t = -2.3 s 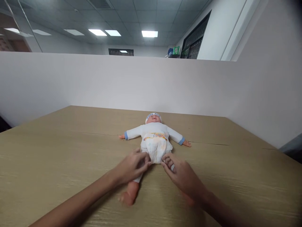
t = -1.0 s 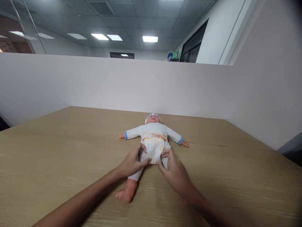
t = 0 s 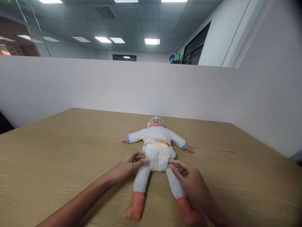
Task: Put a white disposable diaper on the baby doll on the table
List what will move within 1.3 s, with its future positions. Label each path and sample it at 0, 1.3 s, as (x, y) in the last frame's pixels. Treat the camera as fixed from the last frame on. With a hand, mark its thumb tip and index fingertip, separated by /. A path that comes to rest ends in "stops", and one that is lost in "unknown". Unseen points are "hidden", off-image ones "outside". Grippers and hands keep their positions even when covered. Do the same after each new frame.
baby doll in white outfit: (157, 142) outside
left hand: (147, 159)/(148, 156) outside
right hand: (170, 164)/(168, 164) outside

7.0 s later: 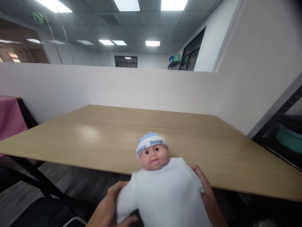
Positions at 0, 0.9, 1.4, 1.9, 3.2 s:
baby doll in white outfit: (170, 205) (166, 165) (160, 141) (158, 127) (157, 124)
left hand: (134, 205)/(130, 178) (142, 155)/(136, 151) (141, 136)/(137, 133) (142, 124)/(139, 121) (134, 120)/(133, 122)
right hand: (187, 185)/(182, 170) (186, 160)/(188, 159) (178, 141)/(180, 141) (172, 127)/(175, 128) (180, 127)/(180, 127)

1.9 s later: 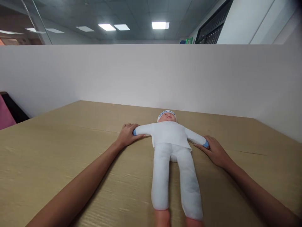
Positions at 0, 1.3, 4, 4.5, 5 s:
baby doll in white outfit: (170, 142) (170, 135) (172, 137) stops
left hand: (145, 136)/(140, 129) (131, 128)/(131, 130) unknown
right hand: (196, 144)/(199, 143) (211, 144)/(207, 142) unknown

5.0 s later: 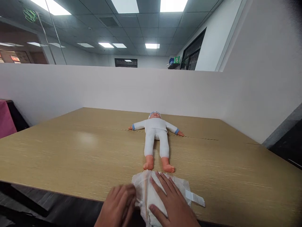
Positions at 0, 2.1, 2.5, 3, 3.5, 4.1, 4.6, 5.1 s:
baby doll in white outfit: (156, 129) (151, 118) (154, 123) (153, 126) (153, 126) (153, 123) stops
white disposable diaper: (158, 197) hidden (154, 151) (154, 151) (154, 151) (153, 150) (154, 145) (155, 132)
left hand: (134, 203)/(141, 193) (163, 127)/(164, 120) (161, 140)/(164, 132) (138, 156)/(146, 147) (136, 152)/(146, 149) (147, 160)/(146, 150) (145, 145)/(146, 145) (151, 119)/(151, 122)

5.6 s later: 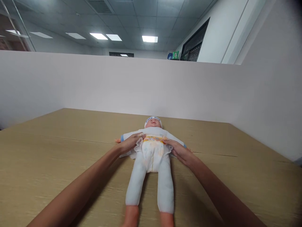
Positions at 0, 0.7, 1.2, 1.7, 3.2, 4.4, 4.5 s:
white disposable diaper: (153, 153) (156, 167) (153, 174) (153, 175) (147, 170) (148, 175) (149, 173)
left hand: (147, 137)/(150, 138) (153, 145)/(154, 143) (175, 163)/(171, 155) (174, 170)/(171, 153) (126, 160)/(122, 161) (131, 146)/(124, 156) (137, 145)/(129, 155)
right hand: (162, 141)/(159, 141) (181, 165)/(183, 167) (179, 166)/(185, 170) (172, 153)/(178, 161) (148, 155)/(145, 154) (135, 158)/(133, 152) (142, 154)/(144, 153)

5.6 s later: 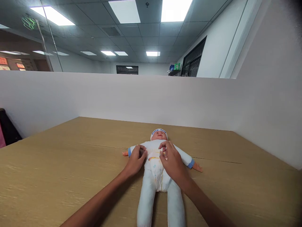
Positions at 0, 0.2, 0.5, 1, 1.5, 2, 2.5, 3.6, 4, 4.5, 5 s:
left hand: (148, 151)/(146, 152) (150, 167)/(150, 170) (159, 193)/(155, 192) (161, 189)/(154, 189) (159, 189)/(158, 187) (159, 189)/(156, 186) (157, 183)/(149, 174) (159, 180)/(157, 180) (158, 177)/(158, 177) stops
right hand: (164, 152)/(160, 150) (163, 181)/(161, 179) (170, 196)/(168, 199) (169, 192)/(166, 191) (170, 195)/(166, 190) (168, 197)/(165, 189) (171, 194)/(168, 187) (169, 196)/(167, 190) (170, 185)/(173, 185) (172, 184)/(173, 184) (169, 191)/(167, 192)

